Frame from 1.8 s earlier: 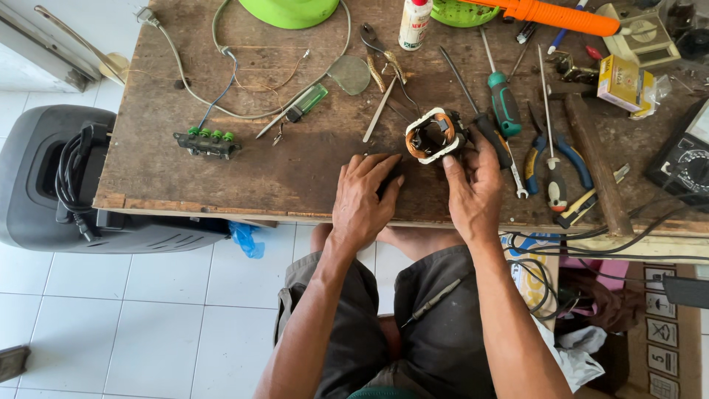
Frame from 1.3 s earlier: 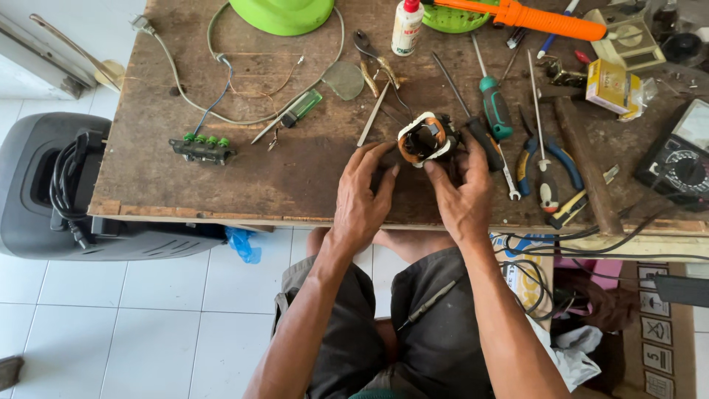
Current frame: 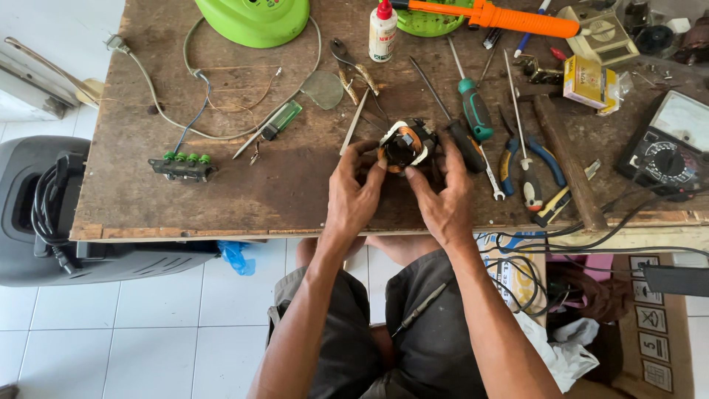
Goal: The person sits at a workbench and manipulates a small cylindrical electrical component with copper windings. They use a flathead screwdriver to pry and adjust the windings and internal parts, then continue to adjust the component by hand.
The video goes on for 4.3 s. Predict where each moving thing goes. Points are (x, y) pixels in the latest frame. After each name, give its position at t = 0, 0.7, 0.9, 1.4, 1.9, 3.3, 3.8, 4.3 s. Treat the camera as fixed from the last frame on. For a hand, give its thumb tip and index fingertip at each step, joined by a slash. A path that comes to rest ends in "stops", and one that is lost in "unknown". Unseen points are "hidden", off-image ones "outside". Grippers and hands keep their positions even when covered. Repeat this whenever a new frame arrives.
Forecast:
motor stator with copper windings: (407, 144) (405, 147) (404, 147) (405, 147) (406, 148) (404, 147) (403, 152) (403, 164)
left hand: (384, 159)/(377, 141) (381, 165)/(376, 144) (380, 168)/(375, 146) (379, 162)/(375, 145) (378, 166)/(375, 147) (395, 169)/(373, 150) (397, 182)/(376, 154) (391, 194)/(374, 151)
right hand: (406, 168)/(437, 131) (405, 170)/(435, 133) (406, 171)/(436, 135) (407, 170)/(435, 132) (406, 170)/(436, 133) (404, 171)/(433, 135) (408, 173)/(436, 133) (410, 173)/(422, 134)

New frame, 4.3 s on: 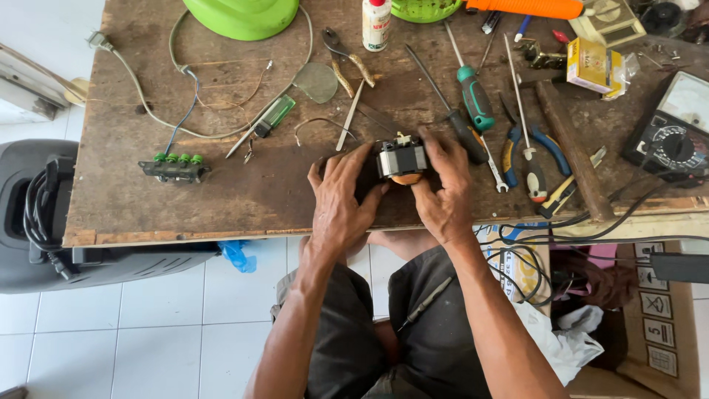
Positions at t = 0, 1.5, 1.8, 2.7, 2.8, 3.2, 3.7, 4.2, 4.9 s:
motor stator with copper windings: (401, 158) (403, 161) (402, 159) (402, 159) (401, 159) (402, 160) (400, 160) (390, 156) (364, 160)
left hand: (389, 189)/(370, 145) (387, 184)/(375, 152) (386, 184)/(376, 151) (388, 182)/(374, 152) (388, 182)/(375, 152) (386, 184)/(374, 152) (390, 184)/(357, 132) (386, 171)/(367, 129) (368, 190)/(333, 169)
right hand: (408, 168)/(419, 127) (410, 194)/(397, 185) (420, 182)/(428, 179) (426, 191)/(415, 183) (424, 193)/(413, 186) (419, 192)/(406, 181) (433, 193)/(430, 179) (422, 181)/(415, 155) (402, 163)/(392, 142)

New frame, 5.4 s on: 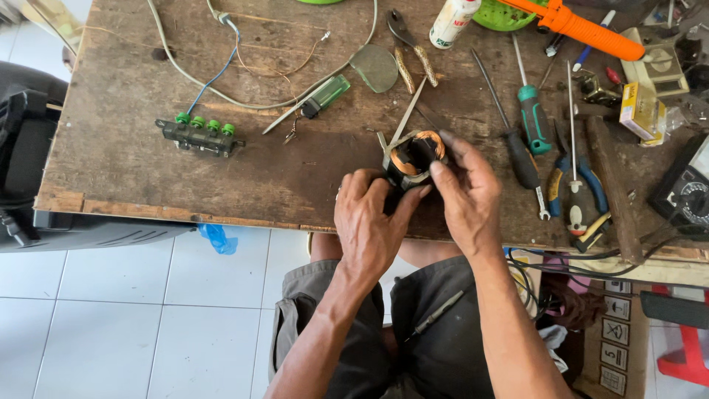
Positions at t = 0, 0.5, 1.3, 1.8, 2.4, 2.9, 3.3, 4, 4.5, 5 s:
motor stator with copper windings: (417, 157) (414, 156) (428, 163) (439, 158) (438, 162) (435, 162) (436, 165) (432, 163) (435, 169) (437, 172)
yellow and black utility knife: (595, 228) (595, 228) (595, 228) (595, 228) (595, 228) (595, 228) (595, 228) (596, 228) (625, 214) (552, 195)
small silver wrench: (538, 192) (538, 192) (524, 179) (515, 171) (550, 208) (536, 192) (525, 180) (524, 199) stops
flat rusty metal blade: (435, 122) (435, 122) (435, 122) (435, 122) (456, 133) (455, 139) (449, 130) stops
left hand: (427, 192)/(391, 200) (414, 192)/(401, 189) (449, 199)/(403, 142) (464, 195)/(416, 136) (461, 197)/(414, 142) (460, 195)/(411, 142) (463, 197)/(411, 143) (456, 195)/(411, 145) (456, 198)/(417, 154) (457, 202)/(420, 154)
right hand: (437, 163)/(438, 137) (438, 152)/(433, 129) (503, 176)/(503, 157) (511, 196)/(520, 186) (473, 180)/(486, 155) (489, 199)/(502, 173) (506, 223)/(519, 192) (572, 258)/(593, 231) (642, 217)/(645, 212) (542, 197)/(542, 178)

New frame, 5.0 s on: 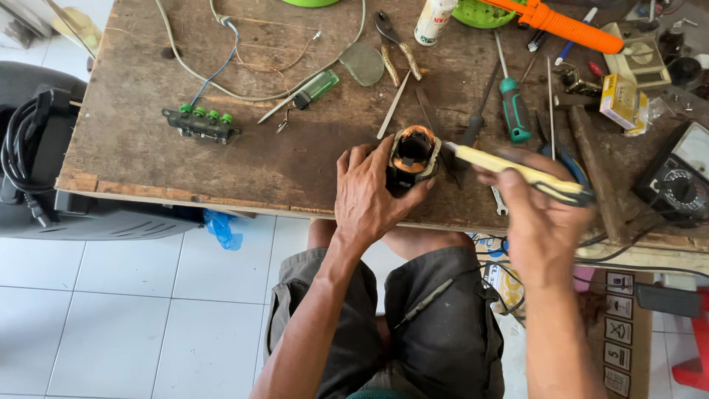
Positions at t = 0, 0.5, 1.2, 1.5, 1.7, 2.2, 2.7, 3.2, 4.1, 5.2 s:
yellow and black utility knife: (518, 174) (466, 167) (464, 168) (466, 163) (473, 156) (474, 150) (478, 153) (459, 174) (466, 177) (462, 172)
right hand: (503, 172)/(504, 155) (449, 162)/(454, 150) (444, 164)/(449, 153) (452, 158)/(455, 150) (458, 154)/(461, 145) (463, 148)/(464, 139) (472, 151)/(472, 142) (449, 170)/(453, 160) stops

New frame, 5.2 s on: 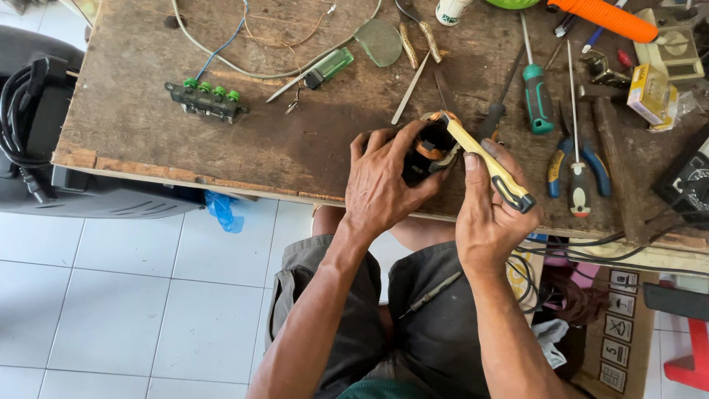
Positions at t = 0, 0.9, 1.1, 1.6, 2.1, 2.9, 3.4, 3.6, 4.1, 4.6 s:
yellow and black utility knife: (486, 162) (487, 170) (487, 168) (483, 167) (485, 166) (532, 164) (515, 104) stops
left hand: (446, 178)/(424, 123) (446, 177)/(425, 123) (445, 177)/(425, 123) (446, 177)/(425, 122) (446, 178)/(424, 123) (449, 179)/(435, 115) (451, 179)/(439, 115) (451, 180)/(438, 115) (450, 184)/(445, 121) (452, 183)/(445, 115)
right hand: (472, 159)/(483, 148) (478, 161)/(494, 160) (476, 159)/(493, 159) (472, 161)/(486, 158) (474, 165)/(488, 161) (525, 162)/(528, 144) (496, 136)/(499, 113) (457, 130)/(466, 125) (477, 126)/(480, 124) (473, 127)/(473, 120)

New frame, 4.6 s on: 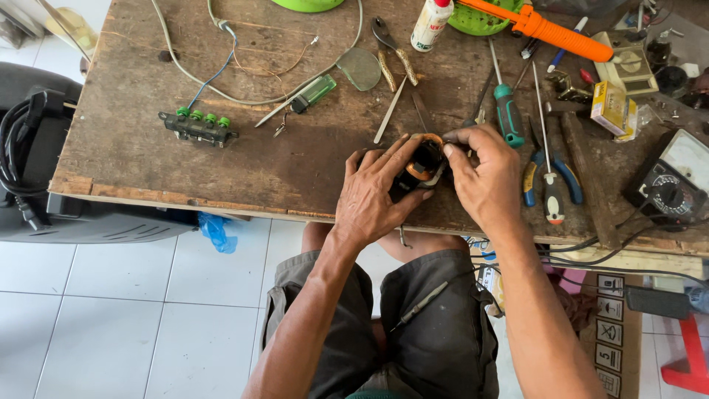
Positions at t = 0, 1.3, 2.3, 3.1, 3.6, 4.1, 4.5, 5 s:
left hand: (430, 197)/(420, 134) (432, 196)/(412, 136) (431, 201)/(412, 134) (429, 185)/(396, 139) (432, 190)/(401, 139) (432, 189)/(402, 136) (434, 188)/(403, 135) (431, 201)/(405, 143)
right hand: (447, 144)/(447, 138) (474, 144)/(472, 141) (458, 111)/(459, 114) (469, 151)/(470, 150) (422, 135)/(429, 131) (432, 128)/(433, 133) (430, 130)/(433, 134) (423, 145)/(433, 128)

